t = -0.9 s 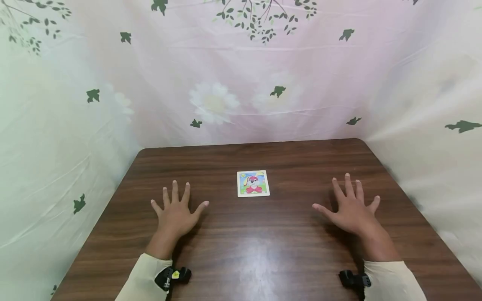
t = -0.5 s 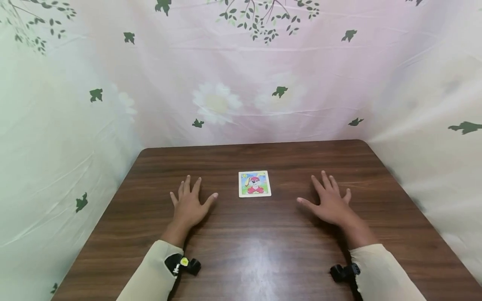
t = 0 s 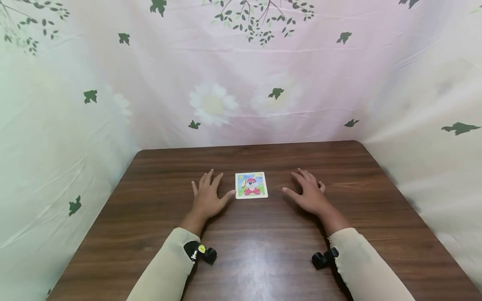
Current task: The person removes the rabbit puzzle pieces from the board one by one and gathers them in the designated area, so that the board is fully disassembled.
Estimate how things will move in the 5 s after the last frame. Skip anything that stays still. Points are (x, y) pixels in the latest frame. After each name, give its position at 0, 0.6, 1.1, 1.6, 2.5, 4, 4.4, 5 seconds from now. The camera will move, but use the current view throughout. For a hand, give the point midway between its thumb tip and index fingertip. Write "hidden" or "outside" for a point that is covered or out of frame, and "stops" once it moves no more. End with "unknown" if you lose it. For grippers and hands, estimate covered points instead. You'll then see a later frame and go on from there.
right hand: (293, 181) (270, 172) (258, 172) (249, 175) (243, 181) (242, 184) (243, 182) (244, 177)

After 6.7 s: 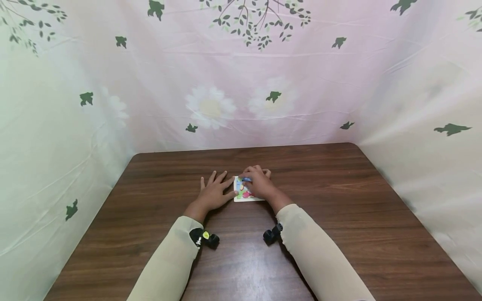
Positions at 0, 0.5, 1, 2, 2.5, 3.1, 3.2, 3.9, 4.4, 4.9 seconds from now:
green and blue corner puzzle piece: (240, 180) (241, 179) (244, 178) (264, 178) (267, 179) stops
right hand: (243, 181) (243, 180) (250, 178) (272, 178) stops

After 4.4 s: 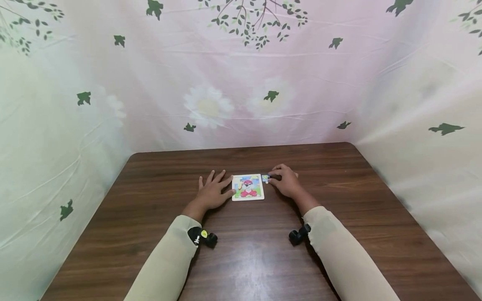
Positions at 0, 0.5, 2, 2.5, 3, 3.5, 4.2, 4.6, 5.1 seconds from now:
right hand: (272, 178) (272, 177) (255, 175) (252, 176) (246, 181) stops

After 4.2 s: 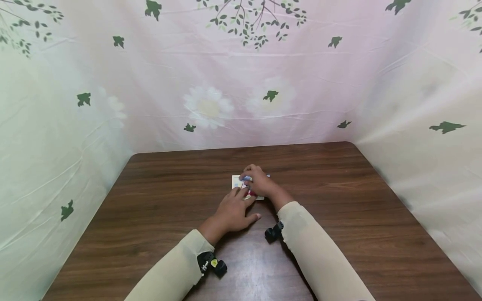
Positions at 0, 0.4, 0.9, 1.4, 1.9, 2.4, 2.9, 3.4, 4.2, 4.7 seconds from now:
blue and pink edge puzzle piece: (246, 178) (245, 178) (245, 177) (246, 178) (246, 178) (246, 180) (246, 180) (248, 177) (259, 175) (271, 175)
right hand: (245, 182) (245, 182) (245, 182) (246, 182) (246, 181) (249, 182) (250, 182) (253, 178) (265, 175) (278, 175)

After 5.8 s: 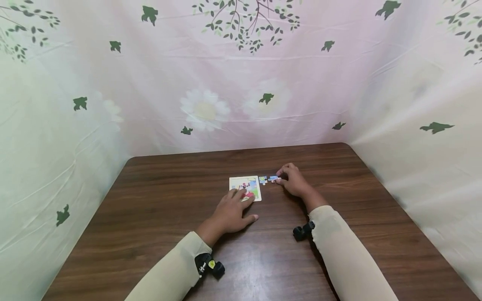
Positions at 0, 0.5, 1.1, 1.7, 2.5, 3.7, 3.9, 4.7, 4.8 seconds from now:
right hand: (281, 179) (281, 179) (281, 177) (278, 175) (262, 177) (252, 184) stops

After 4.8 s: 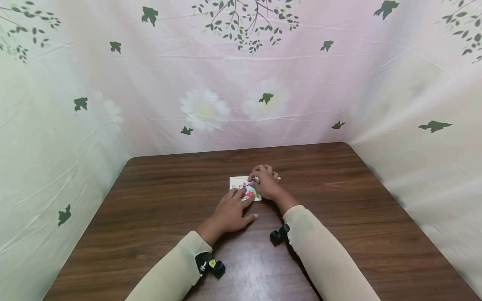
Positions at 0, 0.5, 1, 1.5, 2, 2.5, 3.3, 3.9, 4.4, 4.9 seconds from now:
blue and yellow corner puzzle piece: (255, 180) (254, 180) (253, 181) (256, 179) (261, 176) (271, 176) (284, 176) stops
right hand: (252, 184) (254, 179) (255, 180) (260, 177) (266, 177) (277, 175) (291, 176) stops

